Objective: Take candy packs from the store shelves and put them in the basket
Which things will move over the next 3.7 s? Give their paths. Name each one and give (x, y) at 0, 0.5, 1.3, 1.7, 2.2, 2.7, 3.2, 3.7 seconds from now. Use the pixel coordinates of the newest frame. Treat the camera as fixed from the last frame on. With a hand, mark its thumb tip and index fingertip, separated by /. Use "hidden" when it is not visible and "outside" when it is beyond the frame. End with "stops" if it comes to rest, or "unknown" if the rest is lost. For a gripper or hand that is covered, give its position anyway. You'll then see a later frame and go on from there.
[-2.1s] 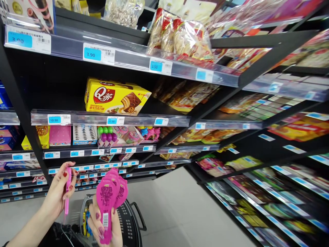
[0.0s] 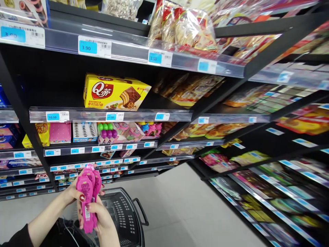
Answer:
bunch of pink paddle-shaped candy packs: (89, 195) (86, 191) (82, 189) (89, 195) (92, 208) (93, 220) (93, 219) (92, 209)
pink paddle-shaped candy pack: (85, 198) (85, 192) (81, 190) hidden hidden hidden hidden hidden
left hand: (82, 200)/(97, 176) (86, 191)/(88, 162) (85, 185)/(75, 160) (94, 198)/(90, 170) (97, 202)/(101, 196) (100, 217)/(110, 207) (97, 203)/(100, 199) (95, 189)/(100, 180)

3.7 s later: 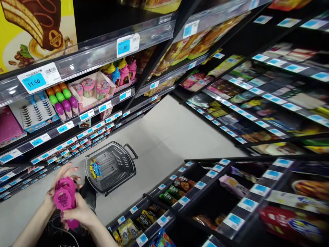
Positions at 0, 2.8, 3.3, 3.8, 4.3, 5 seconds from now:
bunch of pink paddle-shaped candy packs: (67, 200) (97, 174) stops
purple-capped popsicle-shaped candy: (60, 111) hidden hidden hidden hidden (53, 130)
right hand: (59, 218)/(58, 205) (102, 177)/(103, 177) (85, 153)/(83, 152) (51, 115)/(56, 106) (52, 114)/(58, 107) (44, 126)/(52, 124)

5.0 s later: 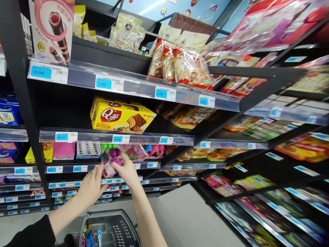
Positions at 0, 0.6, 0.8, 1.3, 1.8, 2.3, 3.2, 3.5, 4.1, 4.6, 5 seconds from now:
purple-capped popsicle-shaped candy: (112, 167) (94, 183) (90, 183) (90, 182) (102, 177) (110, 168) (87, 185) (84, 183) (114, 185) (111, 172) (111, 173)
purple-capped popsicle-shaped candy: hidden hidden hidden hidden hidden hidden (96, 187) (92, 183) (107, 185) (108, 171) (106, 173)
left hand: (104, 181)/(102, 163) (90, 193)/(103, 181) (88, 194)/(101, 179) (88, 193)/(100, 189) (103, 185)/(105, 180) (109, 170)/(110, 166) (98, 201)/(100, 188) (89, 193)/(100, 188) (103, 193)/(108, 179) (110, 173)/(110, 166) (110, 174)/(113, 163)
right hand: (111, 161)/(115, 162) (114, 153)/(117, 151) (111, 153)/(116, 151) (109, 153)/(113, 152) (108, 152)/(113, 150) (109, 147)/(113, 146) (107, 167)/(105, 174) (117, 154)/(122, 152) (113, 153)/(118, 152) stops

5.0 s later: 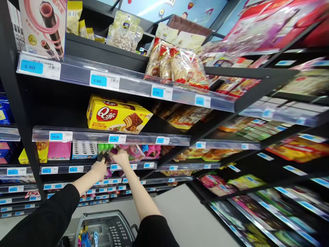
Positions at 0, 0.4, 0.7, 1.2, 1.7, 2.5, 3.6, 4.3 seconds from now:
purple-capped popsicle-shaped candy: (107, 173) (107, 175) (103, 182) (74, 200) (75, 199) (77, 199) (73, 196) (82, 204)
purple-capped popsicle-shaped candy: (102, 173) (101, 174) (99, 176) (82, 201) (82, 199) (82, 194) (81, 204) (93, 204)
purple-capped popsicle-shaped candy: (114, 152) (115, 153) (125, 165) (90, 206) (82, 210) (82, 212) (114, 220) (104, 216)
left hand: (106, 175)/(109, 163) (102, 181)/(111, 164) (96, 190)/(102, 175) (88, 214)/(85, 204) unknown
right hand: (110, 152)/(114, 150) (115, 148)/(118, 148) (125, 159)/(121, 158) (91, 190)/(89, 200) (82, 213)/(86, 191) (75, 233)/(87, 186) (112, 233)/(119, 202) (105, 218)/(102, 203)

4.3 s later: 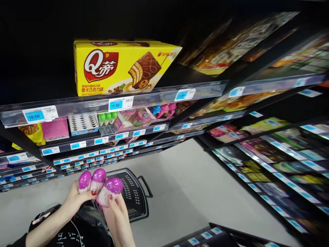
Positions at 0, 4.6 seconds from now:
purple-capped popsicle-shaped candy: (84, 183) (105, 192)
purple-capped popsicle-shaped candy: (97, 181) (108, 191)
green-capped popsicle-shaped candy: (102, 118) (108, 127)
left hand: (97, 190)/(99, 185) (109, 152)/(103, 137)
right hand: (110, 194)/(107, 178) (104, 125)/(107, 121)

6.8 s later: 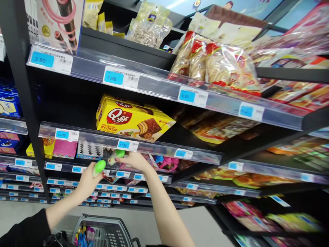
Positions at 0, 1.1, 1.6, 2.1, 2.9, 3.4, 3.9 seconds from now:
green-capped popsicle-shaped candy: (99, 168) (86, 186) (115, 177) (101, 170) (84, 186) (80, 184) (79, 182)
green-capped popsicle-shaped candy: (117, 156) (95, 193) (111, 177) (107, 177) (91, 188) (90, 189) (87, 189)
green-capped popsicle-shaped candy: hidden hidden hidden hidden (100, 191) (117, 205) (111, 213)
left hand: (105, 173)/(103, 168) (96, 199)/(102, 192) (108, 186)/(116, 169) (108, 184)/(109, 171) (96, 194)/(94, 186) (95, 195)/(92, 185) (90, 194)/(90, 184)

